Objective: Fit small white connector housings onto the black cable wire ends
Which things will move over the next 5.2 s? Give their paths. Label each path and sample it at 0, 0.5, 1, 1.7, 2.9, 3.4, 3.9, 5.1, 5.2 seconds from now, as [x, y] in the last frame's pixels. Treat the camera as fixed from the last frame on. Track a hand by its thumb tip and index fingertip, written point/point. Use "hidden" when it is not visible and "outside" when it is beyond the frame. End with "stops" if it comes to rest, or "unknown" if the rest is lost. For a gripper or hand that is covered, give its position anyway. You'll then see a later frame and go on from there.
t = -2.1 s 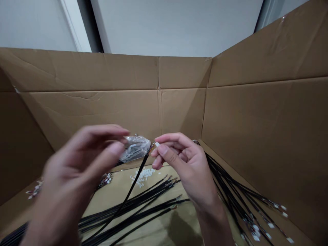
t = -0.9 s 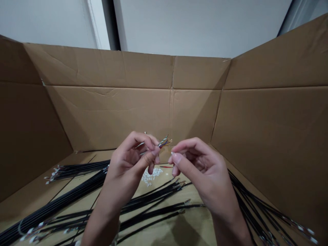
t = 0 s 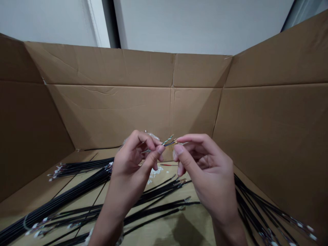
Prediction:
black cable with colored wire ends: [147, 152] [149, 151] [147, 153] [147, 153] [145, 161] [143, 160] stops
left hand: [164, 148]/[154, 154] [165, 148]/[156, 154] [164, 146]/[155, 153] [161, 148]/[164, 152] [167, 152]/[170, 158] [165, 151]/[170, 156] [163, 153]/[170, 157] [161, 152]/[166, 155] [161, 153]/[166, 156]
right hand: [174, 146]/[175, 144] [176, 147]/[176, 145] [175, 147]/[174, 144] [173, 150]/[174, 154] [176, 145]/[178, 147] [175, 146]/[184, 142] [176, 146]/[186, 143] [173, 147]/[183, 143] [173, 147]/[183, 143]

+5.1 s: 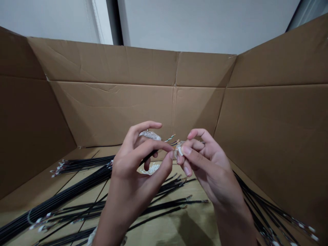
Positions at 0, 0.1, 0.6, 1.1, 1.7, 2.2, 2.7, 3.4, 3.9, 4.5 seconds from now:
black cable with colored wire ends: [148, 157] [147, 157] [148, 156] [152, 153] [151, 155] [149, 157] [153, 154] [155, 154] [154, 150] [164, 147]
small white connector housing: [180, 151] [180, 151] [178, 150] [176, 150] [178, 147] [175, 157] stops
left hand: [167, 150]/[172, 153] [167, 151]/[172, 154] [166, 148]/[170, 151] [165, 144]/[170, 150] [164, 145]/[173, 146] [167, 151]/[172, 153] [170, 150]/[172, 156] [171, 151]/[173, 157] [164, 147]/[173, 155] [162, 147]/[169, 148]
right hand: [180, 145]/[189, 141] [180, 145]/[189, 141] [179, 144]/[188, 142] [171, 148]/[177, 150] [177, 144]/[178, 144] [176, 151]/[175, 153] [179, 147]/[178, 144] [176, 146]/[179, 149] [175, 145]/[178, 151] [175, 148]/[176, 153]

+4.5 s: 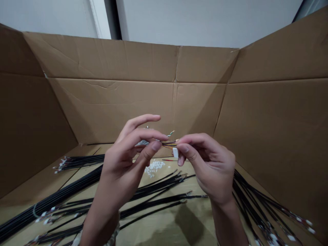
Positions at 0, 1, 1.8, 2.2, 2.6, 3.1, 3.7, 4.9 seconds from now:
black cable with colored wire ends: [163, 143] [172, 156] [173, 163] [169, 157] [165, 148] [167, 142] [159, 148] [157, 149]
small white connector housing: [175, 153] [184, 166] [184, 173] [179, 164] [172, 149] [178, 137] [180, 135] [181, 137]
left hand: [162, 143]/[169, 144] [172, 154]/[177, 146] [173, 158]/[178, 147] [168, 151]/[171, 144] [165, 144]/[164, 142] [165, 142]/[172, 146] [170, 144]/[174, 148] [173, 145]/[175, 147]
right hand: [175, 144]/[176, 149] [184, 158]/[182, 158] [188, 166]/[178, 165] [185, 160]/[181, 167] [176, 155]/[181, 163] [176, 147]/[176, 159] [181, 142]/[180, 148] [179, 146]/[181, 150]

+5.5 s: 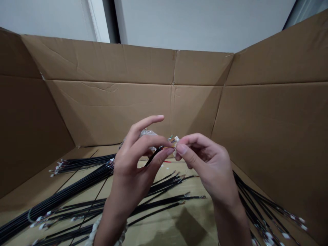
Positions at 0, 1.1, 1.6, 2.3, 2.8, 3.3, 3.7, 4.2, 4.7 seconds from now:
black cable with colored wire ends: [152, 157] [155, 150] [153, 154] [154, 153] [144, 174] [159, 157] [154, 162] [155, 161] [150, 175]
left hand: [169, 147]/[172, 149] [170, 145]/[171, 153] [174, 147]/[173, 155] [174, 145]/[171, 151] [162, 140]/[162, 154] [172, 152]/[176, 153] [178, 161]/[179, 158] [175, 156]/[175, 163] [160, 142]/[157, 147]
right hand: [174, 146]/[176, 151] [172, 144]/[175, 147] [173, 148]/[172, 149] [176, 144]/[175, 148] [177, 142]/[176, 147] [172, 154]/[170, 158] [172, 156]/[170, 161] [171, 158]/[171, 163] [180, 145]/[176, 150]

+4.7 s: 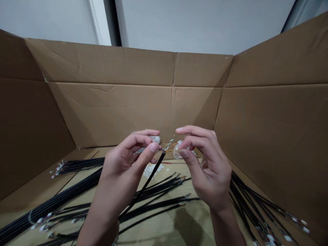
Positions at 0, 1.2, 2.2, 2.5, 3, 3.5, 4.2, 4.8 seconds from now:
black cable with colored wire ends: [151, 176] [159, 147] [172, 152] [163, 165] [156, 172] [160, 175] [161, 174] [169, 178]
small white connector housing: [180, 143] [173, 139] [188, 149] [184, 147] [185, 144] [185, 149] [185, 153] [182, 156]
left hand: [161, 144]/[158, 148] [158, 143]/[163, 148] [173, 162]/[176, 153] [157, 148]/[170, 143] [169, 156]/[182, 151] [172, 156]/[182, 159] [169, 158]/[178, 160] [166, 163]/[180, 161]
right hand: [181, 146]/[176, 152] [175, 149]/[174, 153] [186, 146]/[180, 160] [183, 146]/[178, 160] [184, 143]/[177, 154] [187, 146]/[184, 162] [184, 146]/[186, 166] [182, 149]/[187, 169]

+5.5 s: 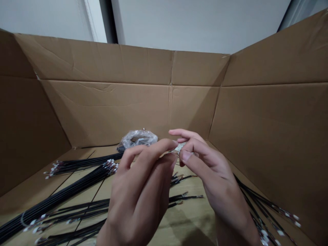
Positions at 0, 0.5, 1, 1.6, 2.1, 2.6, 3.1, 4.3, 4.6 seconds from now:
black cable with colored wire ends: [170, 152] [154, 171] [160, 153] [150, 171] [145, 171] [162, 150] [148, 172] [158, 158] [157, 158]
small white connector housing: [180, 152] [180, 151] [179, 148] [179, 146] [181, 144] [180, 144] [178, 144] [183, 142] [183, 140]
left hand: [161, 163]/[181, 162] [163, 157]/[174, 149] [159, 155]/[162, 159] [161, 151]/[164, 150] [160, 148]/[164, 152] [160, 145]/[163, 149] [163, 150]/[166, 152] [158, 145]/[166, 146] [159, 143]/[166, 144]
right hand: [179, 149]/[181, 169] [179, 146]/[176, 163] [180, 142]/[177, 160] [181, 141]/[176, 157] [181, 140]/[176, 155] [181, 140]/[175, 155] [179, 139]/[174, 154] [181, 139]/[174, 139] [182, 137]/[179, 136]

